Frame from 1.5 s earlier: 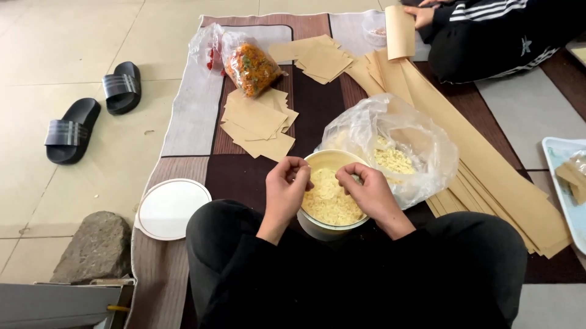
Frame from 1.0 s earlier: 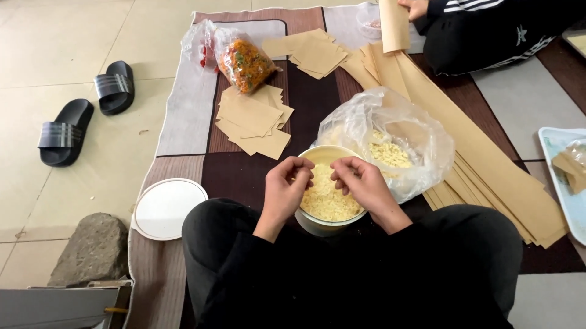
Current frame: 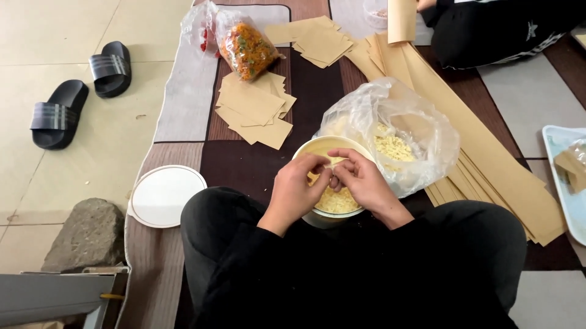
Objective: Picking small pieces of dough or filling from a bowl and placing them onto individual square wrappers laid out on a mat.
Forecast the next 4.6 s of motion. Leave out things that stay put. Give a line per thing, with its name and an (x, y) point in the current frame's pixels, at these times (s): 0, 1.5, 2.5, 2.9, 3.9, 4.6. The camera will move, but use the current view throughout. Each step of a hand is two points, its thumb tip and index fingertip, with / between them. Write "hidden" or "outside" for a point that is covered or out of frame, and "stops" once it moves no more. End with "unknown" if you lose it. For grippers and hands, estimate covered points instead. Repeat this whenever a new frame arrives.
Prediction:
handful of pale yellow filling pieces: (331, 168) (344, 169) (328, 172) (352, 171) (331, 168) (329, 174)
left hand: (328, 171)/(325, 166) (311, 157)/(311, 157) (324, 172)/(320, 172) (315, 165)/(315, 166) (326, 171)/(324, 163) (323, 167)/(321, 169)
right hand: (337, 169)/(331, 152) (345, 166)/(337, 158) (328, 170)/(328, 171) (333, 168)/(333, 169) (342, 161)/(333, 170) (335, 174)/(329, 157)

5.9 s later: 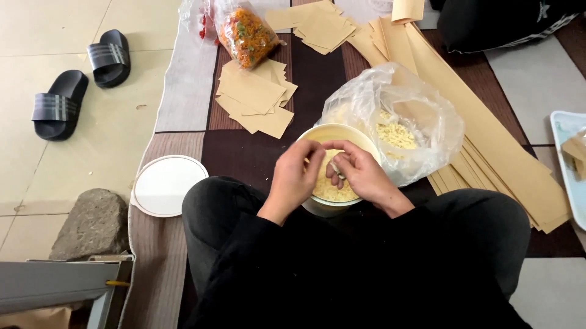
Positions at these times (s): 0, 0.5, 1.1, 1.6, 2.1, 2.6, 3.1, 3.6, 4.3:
handful of pale yellow filling pieces: (336, 168) (337, 167) (331, 159) (332, 162) (337, 162) (333, 160) (342, 156) (334, 157) (342, 156)
right hand: (337, 157)/(326, 144) (337, 156)/(326, 145) (336, 157)/(328, 141) (337, 156)/(328, 141) (339, 154)/(331, 138) (339, 153)/(331, 141) (346, 148)/(336, 140) (334, 158)/(328, 140) (327, 159)/(324, 154)

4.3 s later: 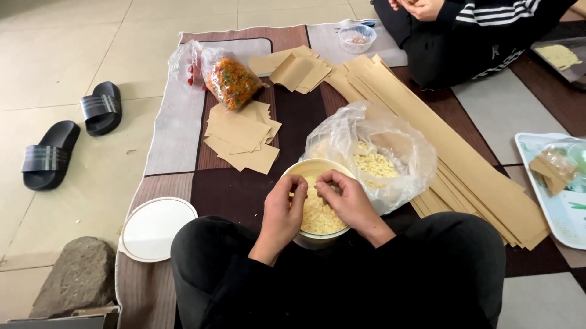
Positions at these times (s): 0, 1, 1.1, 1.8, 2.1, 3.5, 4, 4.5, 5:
handful of pale yellow filling pieces: (330, 187) (315, 189) (336, 189) (326, 192) (333, 199) hidden hidden (322, 192) (319, 197)
right hand: (315, 191)/(312, 186) (318, 192)/(317, 190) (318, 191)/(317, 191) (323, 186)/(320, 192) (334, 174)/(319, 191) (319, 186)/(314, 178) (313, 188)/(311, 189) (318, 187)/(317, 185) (316, 193)/(314, 193)

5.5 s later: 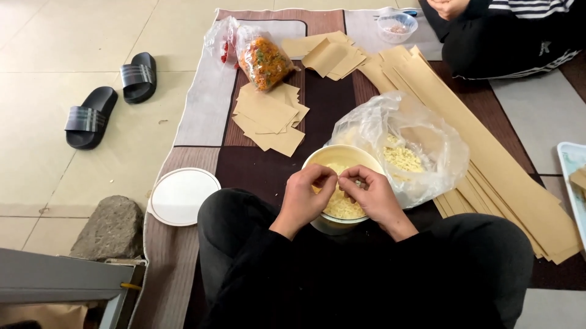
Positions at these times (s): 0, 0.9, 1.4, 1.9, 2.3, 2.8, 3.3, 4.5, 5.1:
handful of pale yellow filling pieces: (338, 179) (357, 186) (367, 181) (348, 183) (356, 184) (340, 177) hidden (338, 178) (337, 185)
left hand: (335, 180)/(333, 178) (335, 187)/(333, 187) (311, 169)/(315, 172) (335, 181)/(332, 171) (337, 182)/(337, 165) (338, 180)/(337, 178) (338, 182)/(337, 177) (331, 177)/(329, 178) (328, 179)/(326, 179)
right hand: (340, 182)/(341, 179) (339, 186)/(339, 184) (349, 179)/(349, 181) (353, 171)/(342, 184) (377, 156)/(349, 161) (346, 176)/(339, 168) (342, 179)/(342, 181) (343, 180)/(342, 179) (339, 184)/(339, 185)

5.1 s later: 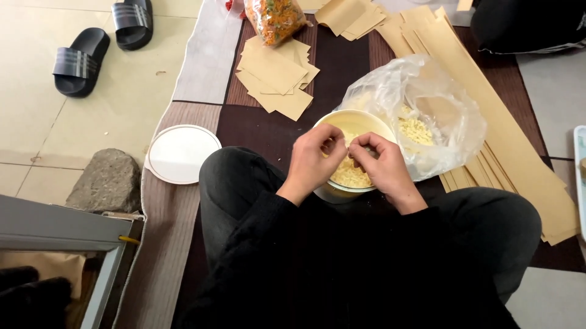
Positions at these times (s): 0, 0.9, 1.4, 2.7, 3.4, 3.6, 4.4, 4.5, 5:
handful of pale yellow filling pieces: (349, 149) (358, 148) (352, 147) (359, 142) (362, 155) (358, 155) (351, 146) (348, 144) (355, 145)
left hand: (341, 141)/(339, 141) (336, 132)/(335, 133) (348, 146)/(347, 144) (336, 136)/(336, 135) (355, 152)/(357, 146) (353, 151)/(354, 148) (340, 141)/(346, 131) stops
right hand: (350, 148)/(350, 149) (359, 144)/(357, 146) (353, 148)/(354, 147) (361, 142)/(356, 142) (376, 135)/(357, 125) (364, 146)/(352, 130) (357, 151)/(353, 136) (356, 148)/(352, 139) (356, 147)/(354, 145)

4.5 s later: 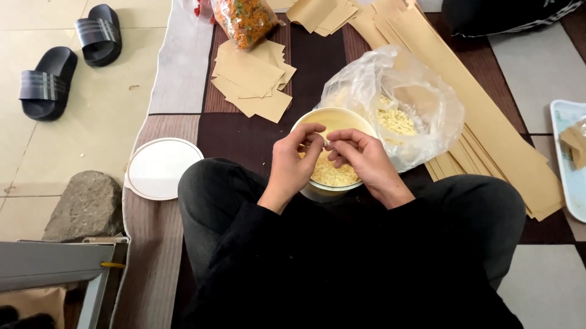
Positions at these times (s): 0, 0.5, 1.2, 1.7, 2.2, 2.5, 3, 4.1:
left hand: (320, 142)/(324, 131) (319, 143)/(322, 131) (326, 149)/(327, 145) (329, 149)/(328, 148) (320, 139)/(320, 137) (322, 142)/(322, 141) (318, 141)/(318, 140) (322, 141)/(322, 139)

